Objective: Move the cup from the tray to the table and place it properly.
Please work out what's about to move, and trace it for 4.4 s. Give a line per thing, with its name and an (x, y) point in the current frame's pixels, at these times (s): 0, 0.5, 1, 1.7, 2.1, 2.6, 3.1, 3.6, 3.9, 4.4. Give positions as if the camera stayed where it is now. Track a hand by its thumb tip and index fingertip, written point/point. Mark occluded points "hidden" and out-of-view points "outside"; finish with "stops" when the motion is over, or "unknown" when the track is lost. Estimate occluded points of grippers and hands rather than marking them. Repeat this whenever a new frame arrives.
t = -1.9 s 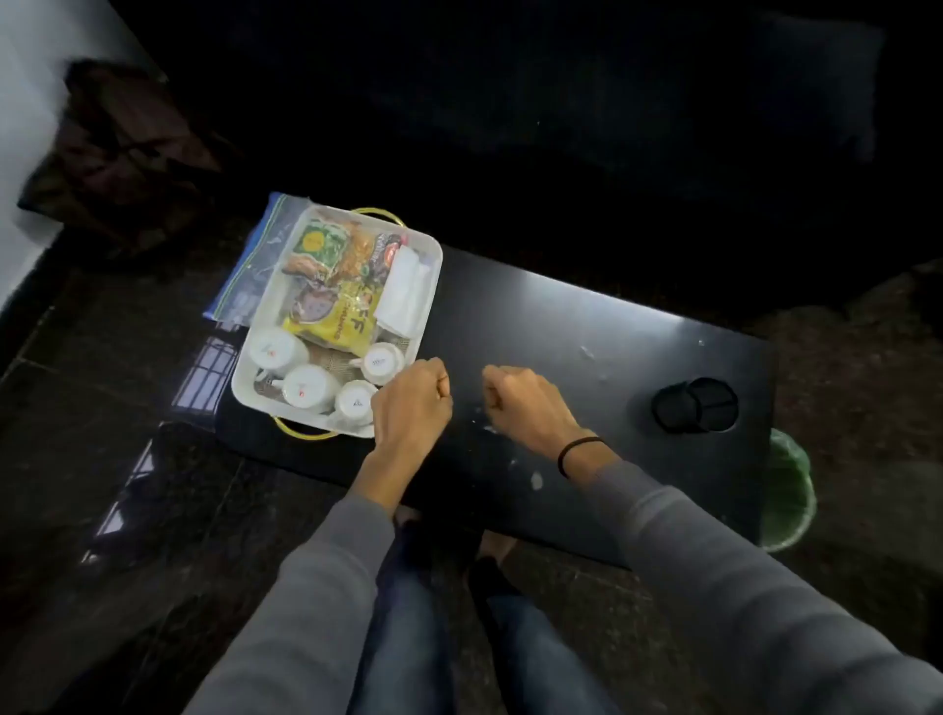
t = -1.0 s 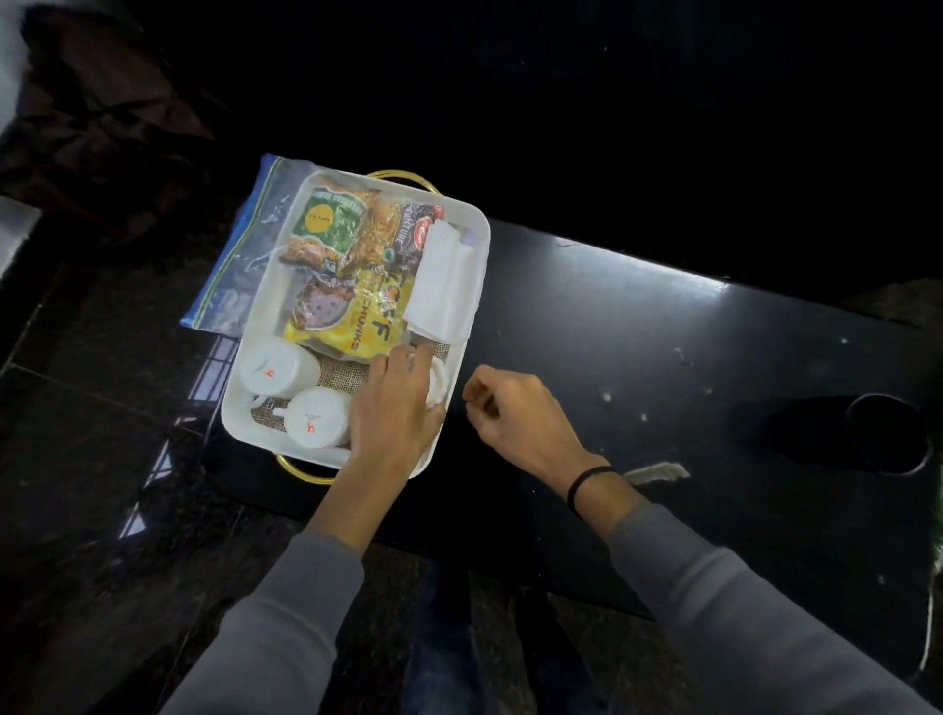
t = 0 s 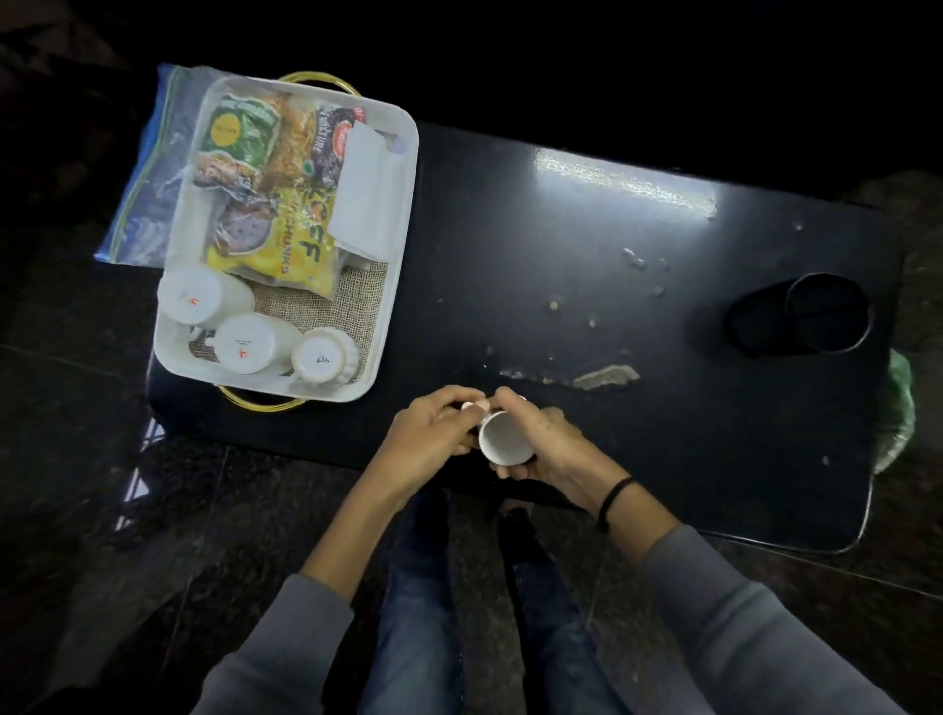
small white patterned cup: (505, 438) (504, 427) (500, 419) (499, 416) (499, 416) (499, 416) (518, 422) stops
small white patterned cup: (324, 355) (324, 355) (324, 355) (337, 351) (350, 335) (501, 312) (610, 431) (608, 453) (611, 450) (604, 444)
left hand: (484, 404)/(493, 400) (484, 425)/(487, 407) (489, 412)/(482, 408) (348, 369)/(322, 321) (370, 356)/(336, 301) (522, 340)/(488, 286) (548, 448)/(531, 369) (544, 446)/(536, 370) (539, 446)/(530, 372) (531, 437)/(523, 366)
right hand: (488, 398)/(499, 419) (498, 372)/(501, 424) (503, 360)/(530, 384) (354, 357)/(356, 361) (382, 330)/(389, 335) (524, 308)/(513, 310) (603, 467)/(618, 414) (603, 491)/(619, 434) (603, 488)/(620, 431) (566, 458)/(590, 398)

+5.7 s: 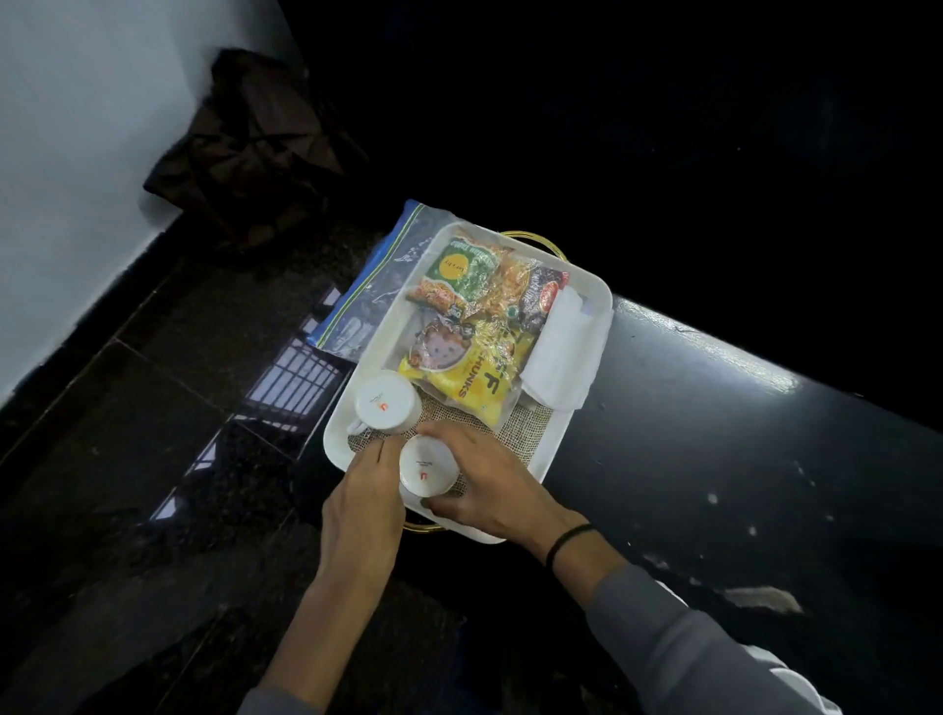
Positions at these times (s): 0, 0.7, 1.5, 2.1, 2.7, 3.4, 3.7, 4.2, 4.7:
white mug: (429, 464) (624, 478) (669, 534) (698, 545) stops
white mug: (387, 402) (387, 402) (387, 402) (387, 402) (387, 402) (401, 409) (477, 416) (789, 479) (807, 595)
left hand: (398, 470)/(407, 437) (572, 463)/(585, 449) (622, 507)/(626, 517) (631, 489)/(641, 516) (469, 378)/(473, 378) (436, 425)/(397, 380) (478, 419)/(449, 393) (750, 474)/(737, 462) (753, 548)/(756, 536)
right hand: (429, 501)/(422, 428) (637, 433)/(612, 451) (699, 493)/(672, 507) (739, 499)/(726, 523) (510, 401)/(514, 405) (432, 436)/(434, 403) (483, 433)/(501, 390) (783, 505)/(805, 452) (789, 634)/(802, 555)

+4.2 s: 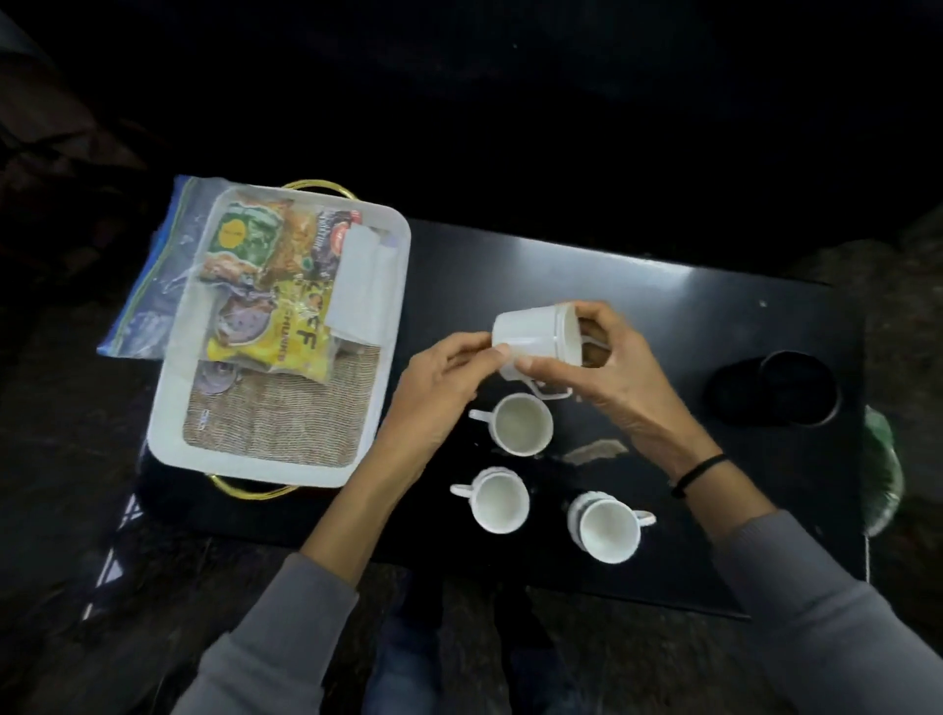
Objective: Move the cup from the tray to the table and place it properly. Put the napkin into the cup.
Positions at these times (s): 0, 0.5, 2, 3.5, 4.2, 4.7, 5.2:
white mug: (536, 341) (605, 434) (611, 441) stops
white paper napkins: (359, 284) (359, 284) (353, 274) (491, 340) (608, 351) (752, 382) (874, 407)
left hand: (503, 347)/(503, 341) (539, 410)/(545, 399) (351, 320)/(324, 299) (419, 292)/(464, 303) (567, 277)/(581, 313) (698, 388)/(694, 358) (746, 400)/(742, 386)
right hand: (525, 364)/(554, 314) (603, 471)/(605, 404) (361, 332)/(357, 304) (528, 294)/(507, 301) (645, 325)/(624, 314) (745, 388)/(744, 370) (905, 407)/(877, 386)

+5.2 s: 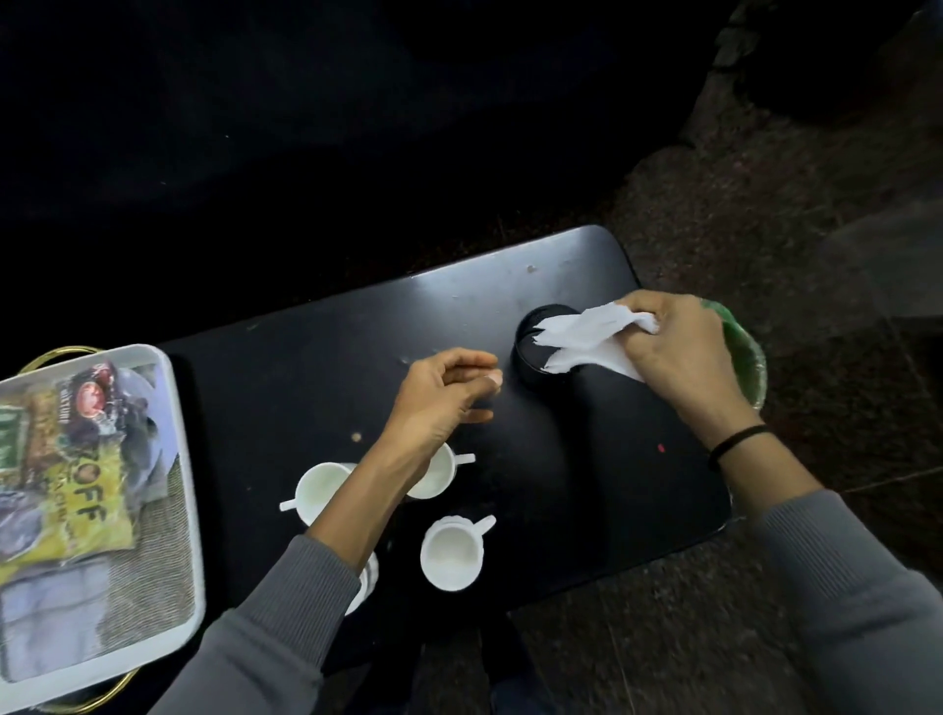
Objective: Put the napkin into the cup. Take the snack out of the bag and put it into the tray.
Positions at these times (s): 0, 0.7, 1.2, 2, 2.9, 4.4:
white paper napkins: (592, 338) (555, 334) (520, 346) hidden hidden hidden
clear zip bag with blue seal: (52, 469) (52, 469) (52, 469) (52, 469) (20, 487) (5, 499)
yellow soya chunks packet: (59, 512) (59, 512) (59, 512) (59, 512) (59, 512) (3, 470)
left hand: (497, 380)/(495, 366) (491, 374)/(491, 363) (338, 413)/(338, 400) outside outside outside
right hand: (623, 323)/(596, 314) (572, 334)/(584, 312) (340, 406)/(349, 377) outside outside outside

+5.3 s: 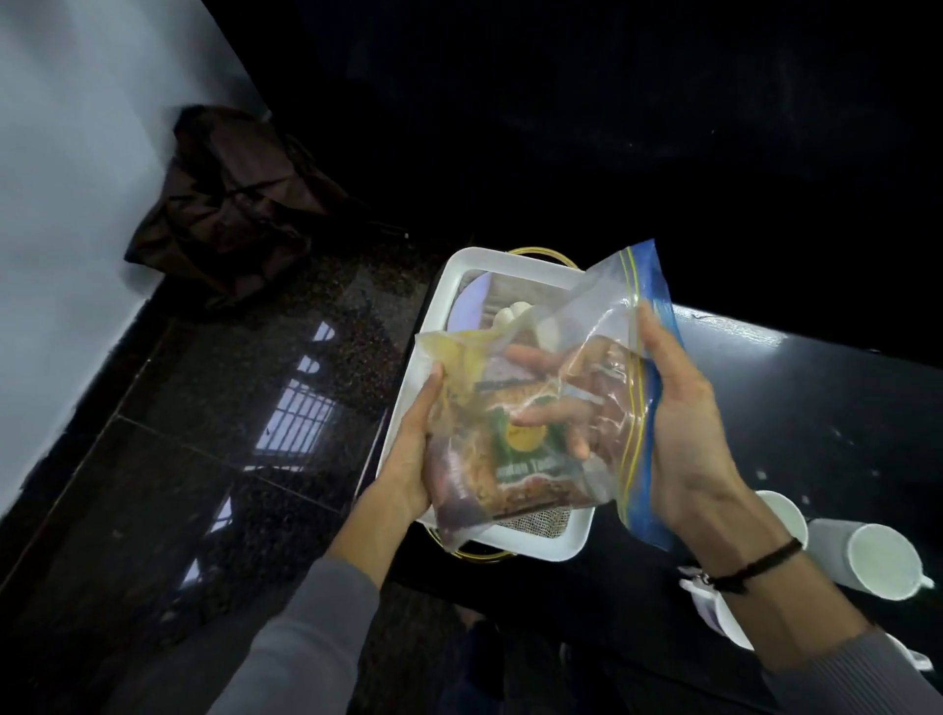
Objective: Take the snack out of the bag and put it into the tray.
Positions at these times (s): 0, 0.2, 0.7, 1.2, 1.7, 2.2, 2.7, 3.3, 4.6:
clear zip bag with blue seal: (542, 398) (537, 407) (513, 433) (493, 441) (485, 459) (494, 455) (503, 434) (496, 428) (471, 455)
green snack packet: (530, 445) (530, 449) (532, 434) (629, 358) (603, 296) (544, 301) stops
brown mixture snack packet: (466, 472) (464, 471) (460, 493) (435, 497) (424, 503) (430, 493) (453, 480) (469, 494) (621, 356)
yellow soya chunks packet: (474, 361) (475, 363) (453, 387) (433, 403) (435, 405) (440, 397) (444, 390) (435, 390) (403, 447)
left hand: (449, 368)/(492, 390) (456, 381)/(479, 402) (433, 395)/(441, 412) (396, 406)/(402, 435) (393, 402)/(397, 424) (400, 395)/(407, 413) (406, 394)/(414, 415) (420, 398)/(411, 418) (379, 449)/(357, 449)
right hand: (634, 308)/(566, 371) (622, 346)/(572, 375) (572, 449)/(565, 442) (615, 353)/(654, 339) (593, 325)/(630, 288) (572, 310)/(603, 285) (601, 383)/(591, 377) (525, 461)/(510, 459) (681, 326)/(679, 337)

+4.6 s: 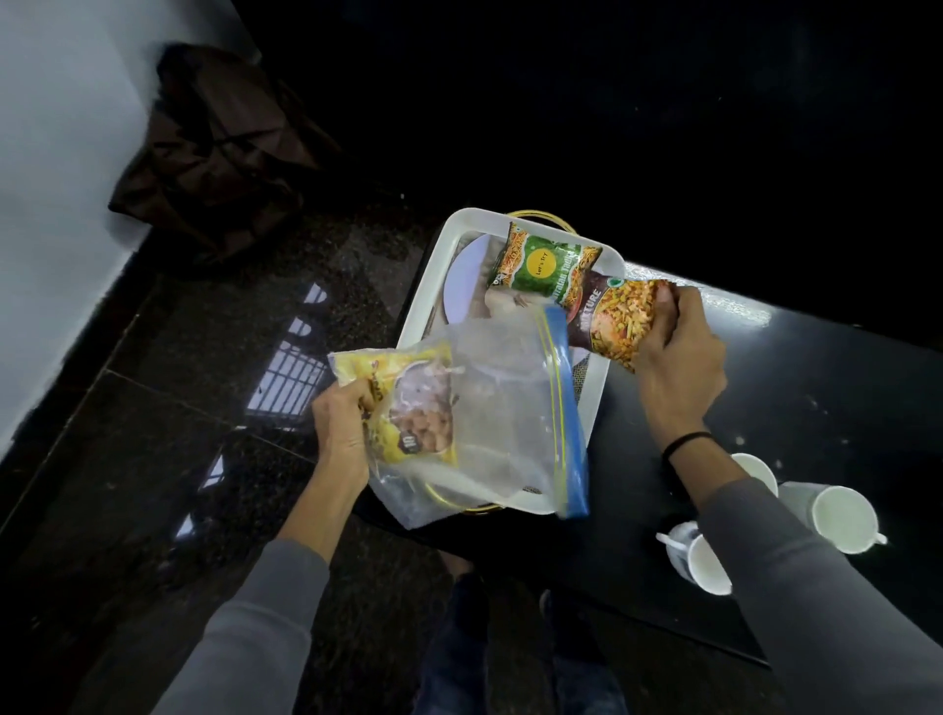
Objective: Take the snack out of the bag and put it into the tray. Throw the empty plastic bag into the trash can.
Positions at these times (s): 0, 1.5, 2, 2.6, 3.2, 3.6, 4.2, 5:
clear zip bag with blue seal: (464, 413) (534, 430) (524, 415) (426, 379) (419, 390) (483, 408) (716, 498) outside
brown mixture snack packet: (616, 315) (556, 308) (556, 308) (556, 308) (556, 308) (556, 308) hidden hidden
yellow soya chunks packet: (398, 404) hidden (535, 389) (616, 382) (530, 425) (505, 418) stops
left hand: (375, 405)/(354, 404) (427, 347)/(468, 357) (473, 381)/(457, 384) (374, 376)/(389, 364) (376, 391)/(384, 385) (409, 359)/(405, 372) (594, 366)/(523, 315) outside/(802, 356)

